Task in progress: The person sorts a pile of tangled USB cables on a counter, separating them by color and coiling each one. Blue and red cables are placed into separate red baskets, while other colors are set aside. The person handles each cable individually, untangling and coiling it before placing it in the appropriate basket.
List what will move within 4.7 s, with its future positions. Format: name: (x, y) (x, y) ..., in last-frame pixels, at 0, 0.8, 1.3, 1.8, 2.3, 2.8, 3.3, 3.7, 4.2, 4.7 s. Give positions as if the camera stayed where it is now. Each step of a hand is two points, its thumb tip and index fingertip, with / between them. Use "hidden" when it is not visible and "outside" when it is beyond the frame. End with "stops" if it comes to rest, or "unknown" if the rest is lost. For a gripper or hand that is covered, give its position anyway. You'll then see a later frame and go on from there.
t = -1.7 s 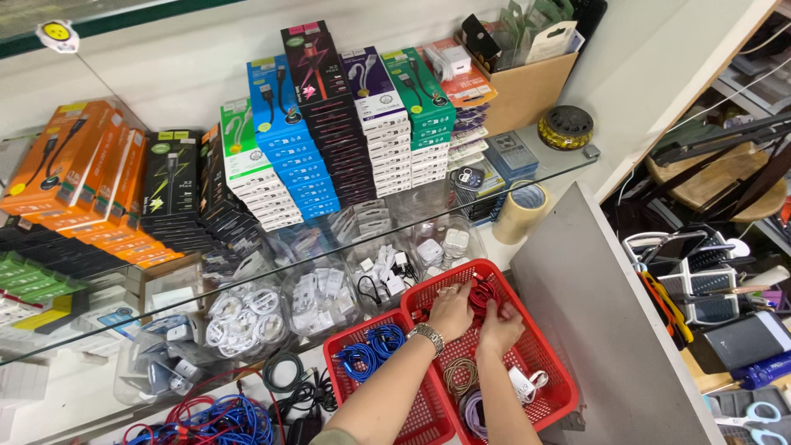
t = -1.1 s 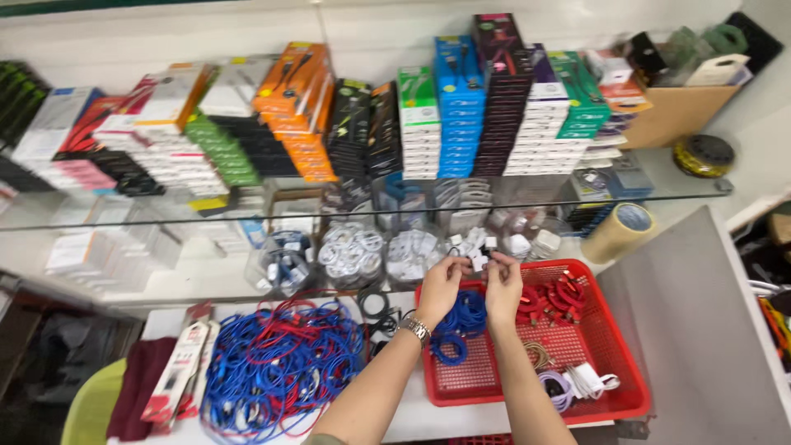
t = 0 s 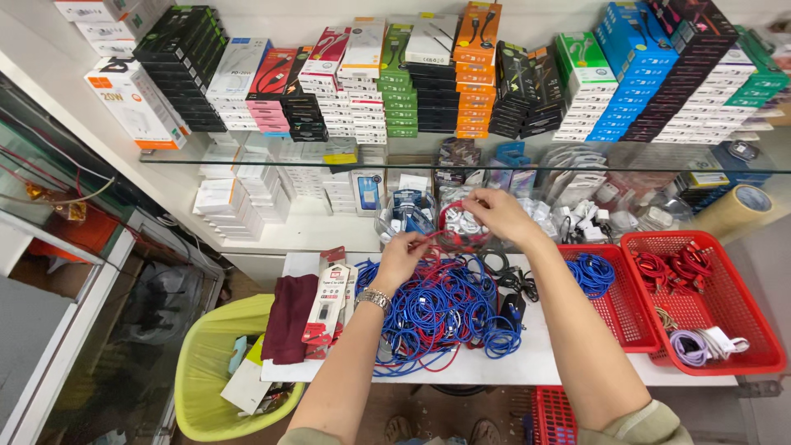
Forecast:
red USB cable: (445, 222) (458, 220) (439, 213) (467, 231) (457, 254) (449, 257) (424, 241) (449, 251) (444, 243) (423, 248)
left hand: (426, 245)/(425, 240) (455, 210)/(466, 218) (393, 200)/(404, 208) (478, 240)/(465, 228) (442, 251)/(439, 247) (414, 252)/(416, 247) (406, 227)/(409, 232) (441, 238)/(445, 238) (444, 254)/(441, 249) (412, 228)/(410, 227)
right hand: (467, 200)/(468, 210) (482, 217)/(474, 222) (506, 223)/(498, 232) (477, 220)/(468, 224) (485, 250)/(474, 257) (515, 245)/(504, 240) (545, 266)/(545, 264) (483, 242)/(476, 233) (462, 221)/(462, 219) (444, 277)/(446, 289)

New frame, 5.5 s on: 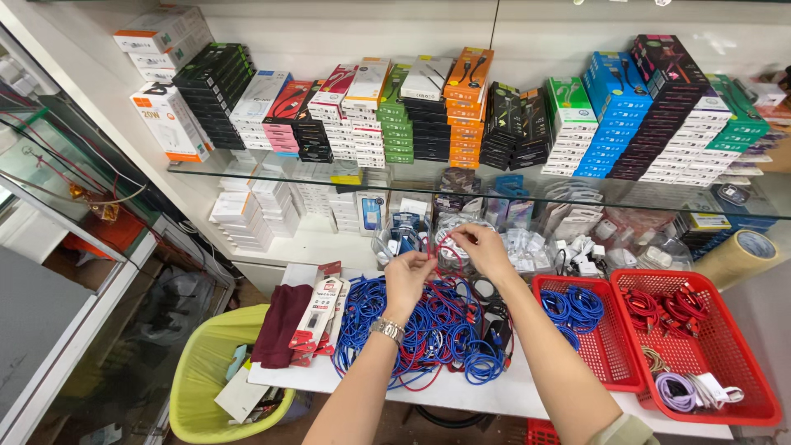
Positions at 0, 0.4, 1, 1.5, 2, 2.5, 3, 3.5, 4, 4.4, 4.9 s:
red USB cable: (442, 253) (423, 257) (428, 252) (430, 258) (456, 247) (451, 244) (438, 241) (417, 235) (447, 245) (428, 231) (454, 247)
left hand: (435, 261)/(433, 261) (407, 240)/(408, 237) (418, 238)/(418, 237) (409, 239)/(391, 236) (405, 241)/(411, 244) (430, 244)/(431, 250) (433, 230)/(434, 246) (405, 210)/(420, 216) (439, 244)/(445, 264) (432, 217)/(446, 221) (446, 224)/(455, 239)
right hand: (456, 237)/(455, 235) (437, 283)/(438, 288) (489, 254)/(490, 247) (455, 259)/(455, 272) (506, 266)/(504, 254) (477, 248)/(478, 231) (455, 240)/(451, 245) (443, 280)/(439, 288) (482, 220)/(481, 226) (430, 295)/(419, 302) (476, 242)/(468, 245)

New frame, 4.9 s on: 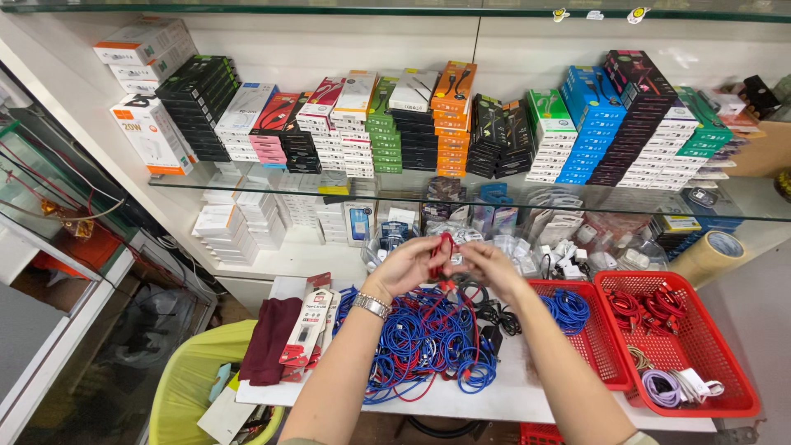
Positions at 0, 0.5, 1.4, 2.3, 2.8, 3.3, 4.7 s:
red USB cable: (444, 255) (420, 256) (413, 229) (435, 239) (432, 272) (426, 249) (543, 305)
left hand: (436, 232)/(445, 248) (440, 270)/(420, 274) (390, 205)/(391, 207) (427, 228)/(431, 236) (441, 255)/(439, 279) (433, 233)/(441, 240) (543, 303)/(557, 292)
right hand: (465, 249)/(457, 253) (470, 272)/(466, 281) (513, 240)/(503, 247) (466, 264)/(457, 263) (485, 245)/(481, 247) (437, 281)/(425, 283) (548, 296)/(555, 299)

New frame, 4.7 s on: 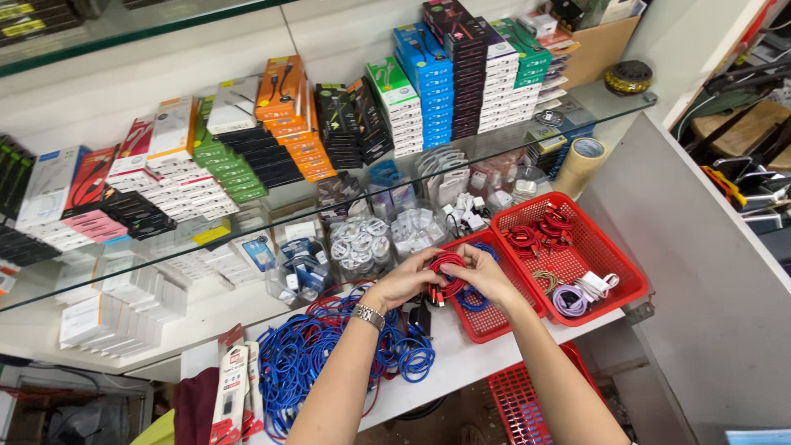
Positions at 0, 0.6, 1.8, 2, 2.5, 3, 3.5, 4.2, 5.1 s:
red USB cable: (447, 272) (528, 235) (542, 222) (553, 224) stops
blue USB cable: hidden hidden hidden hidden hidden (350, 331) (350, 269) (314, 293) (310, 265)
left hand: (439, 276)/(448, 260) (529, 239)/(518, 217) (529, 225)/(532, 217) (493, 223)/(495, 217) (353, 266)/(358, 257) (287, 314)/(293, 306) (349, 330)/(358, 323) (282, 275)/(295, 271) (330, 257)/(337, 257)
right hand: (443, 266)/(451, 265) (544, 238)/(540, 236) (550, 212)/(551, 211) (510, 209)/(508, 207) (381, 255)/(378, 255) (349, 337)/(354, 331) (354, 195)/(360, 197) (354, 294)/(353, 295) (336, 282)/(339, 279)

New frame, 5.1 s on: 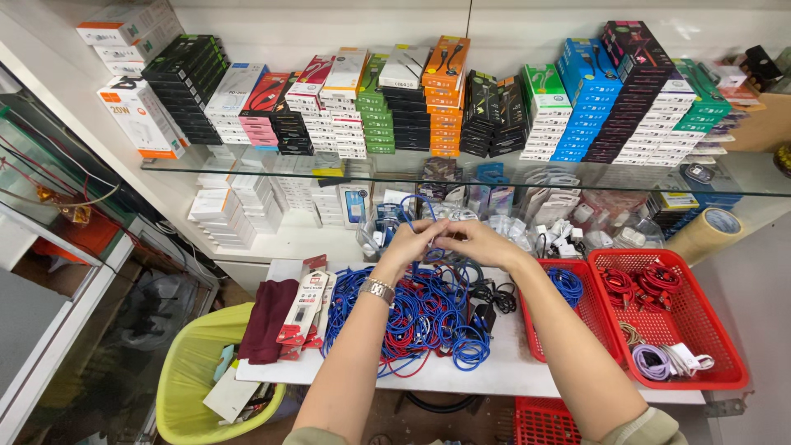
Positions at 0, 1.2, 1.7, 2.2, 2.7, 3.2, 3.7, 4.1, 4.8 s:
blue USB cable: (420, 220) (438, 238) (391, 232) (385, 223) (447, 235) (414, 239) (401, 226) (410, 222) (444, 232)
left hand: (440, 220)/(443, 223) (463, 256)/(466, 257) (415, 214)/(415, 217) (393, 206)/(395, 212) (439, 221)/(440, 240) (431, 234)/(422, 267) (387, 225)/(398, 246) (411, 203)/(420, 208) (434, 210)/(444, 218)
right hand: (439, 242)/(440, 242) (459, 216)/(460, 216) (444, 271)/(434, 275) (492, 285)/(490, 289) (485, 253)/(477, 251) (429, 247)/(419, 232) (467, 201)/(461, 206) (408, 281)/(401, 292) (448, 246)/(441, 253)

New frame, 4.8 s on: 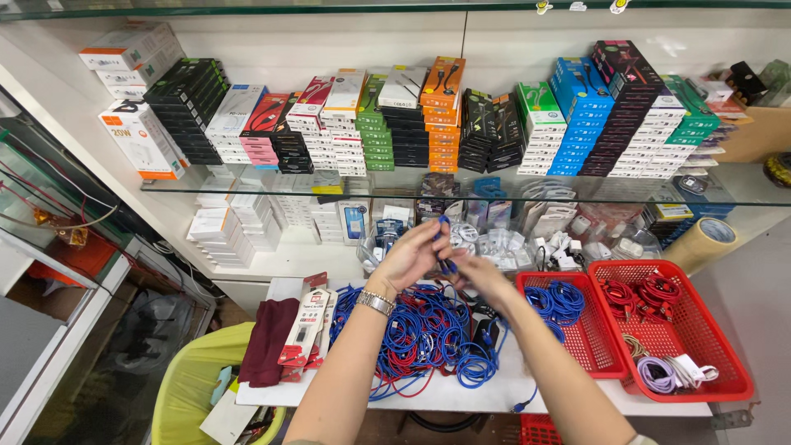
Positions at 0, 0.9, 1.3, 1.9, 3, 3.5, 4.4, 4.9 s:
blue USB cable: (445, 245) (437, 244) (424, 222) (435, 216) (422, 221) (449, 248) (456, 244) (479, 255)
left hand: (435, 224)/(445, 231) (425, 242)/(420, 260) (426, 202)/(435, 209) (423, 191)/(437, 196) (440, 218)/(434, 222) (440, 226)/(443, 242) (449, 240)/(441, 242) (469, 250)/(471, 253)
right hand: (449, 259)/(442, 266) (495, 236)/(486, 230) (437, 276)/(430, 294) (458, 257)/(447, 264) (433, 295)/(423, 295) (461, 246)/(451, 249) (499, 248)/(497, 240) (500, 262)/(496, 258)

